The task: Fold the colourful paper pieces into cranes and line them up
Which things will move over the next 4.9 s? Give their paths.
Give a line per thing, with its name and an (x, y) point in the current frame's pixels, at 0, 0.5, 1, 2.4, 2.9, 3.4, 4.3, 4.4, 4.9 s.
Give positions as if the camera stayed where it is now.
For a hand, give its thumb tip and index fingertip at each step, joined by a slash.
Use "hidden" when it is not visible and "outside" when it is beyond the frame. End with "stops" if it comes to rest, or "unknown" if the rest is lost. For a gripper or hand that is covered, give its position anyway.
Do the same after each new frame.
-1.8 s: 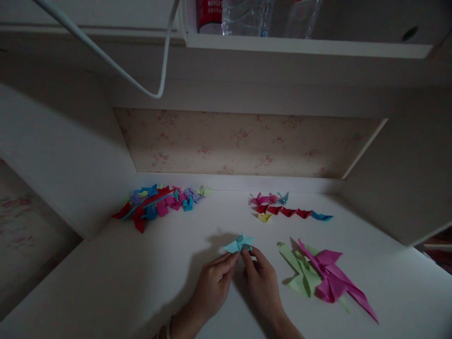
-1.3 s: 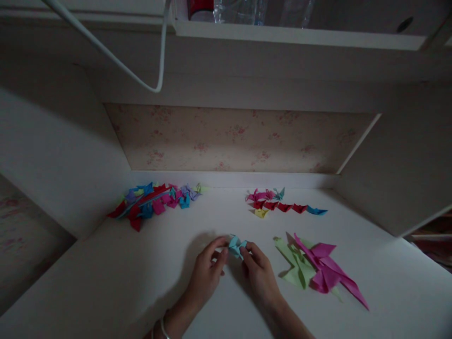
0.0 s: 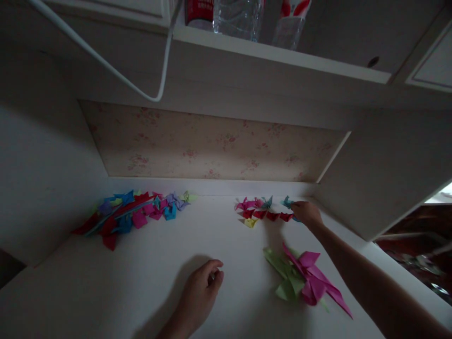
light blue paper crane: (288, 202) (278, 203) (275, 204) (279, 203) stops
bright blue paper crane: (169, 212) (169, 212) (169, 212) (169, 212) (169, 212) (169, 212) (200, 243) (207, 250) (221, 263)
left hand: (222, 271)/(224, 267) (221, 268)/(224, 270) (221, 268)/(225, 272) (211, 282)/(223, 278) (211, 283)/(223, 280) (182, 236)/(184, 231) (192, 251)/(199, 241) (198, 262)/(207, 253) (210, 274)/(216, 264)
right hand: (292, 206)/(290, 210) (284, 204)/(285, 205) (281, 206)/(281, 205) (212, 274)/(205, 283) (214, 274)/(206, 282) (213, 275)/(209, 270) (224, 263)/(217, 260) (229, 262)/(222, 253) (228, 266)/(218, 263)

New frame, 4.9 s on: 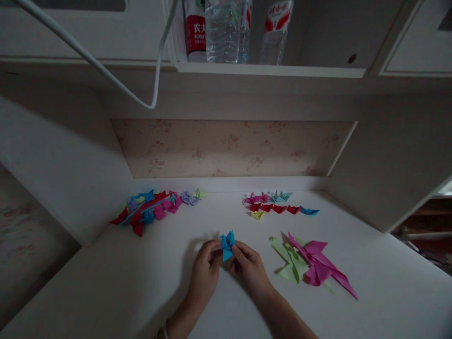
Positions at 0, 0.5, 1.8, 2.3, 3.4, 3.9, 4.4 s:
bright blue paper crane: (227, 245) (230, 245) (229, 246) (229, 246) (235, 237) (243, 232) (250, 227)
left hand: (219, 253)/(223, 246) (223, 251)/(225, 249) (223, 250)/(223, 248) (222, 251)/(224, 250) (225, 252)/(227, 252) (238, 257)/(242, 249) (246, 235)/(248, 239)
right hand: (233, 246)/(226, 246) (235, 246)/(228, 246) (234, 246)/(228, 248) (235, 245)/(230, 248) (240, 241)/(235, 242) unknown

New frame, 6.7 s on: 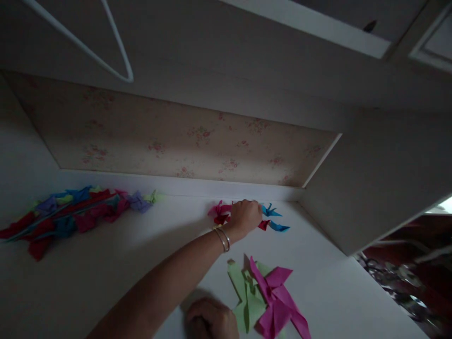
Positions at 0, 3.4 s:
left hand: (260, 207)/(256, 211) (119, 313)/(121, 322)
right hand: (197, 322)/(183, 324) outside

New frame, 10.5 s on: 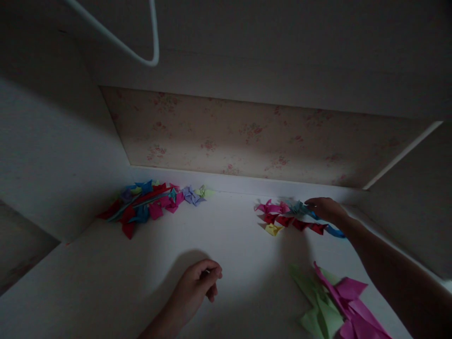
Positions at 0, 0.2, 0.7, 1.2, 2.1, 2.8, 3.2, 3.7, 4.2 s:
left hand: (220, 268)/(221, 277) (220, 268)/(222, 278) (220, 268)/(222, 278) (220, 267)/(221, 277) (219, 268)/(221, 277) (221, 273)/(222, 281) (224, 280)/(224, 284) (225, 285)/(226, 288) (226, 286)/(226, 289)

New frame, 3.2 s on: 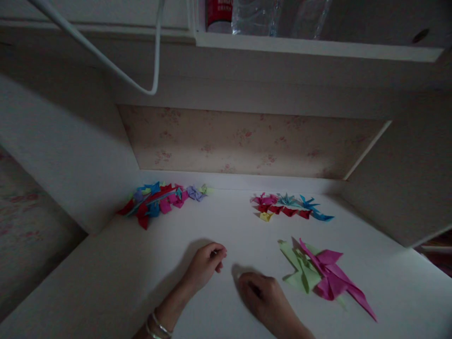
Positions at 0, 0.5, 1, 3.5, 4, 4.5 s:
lavender paper crane: (197, 195) (197, 195) (197, 195) (199, 195) (199, 196) (205, 219)
left hand: (226, 252)/(226, 257) (227, 256)/(228, 261) (227, 257)/(228, 261) (199, 201)/(200, 197) (202, 203)/(205, 197) (205, 224)/(203, 219)

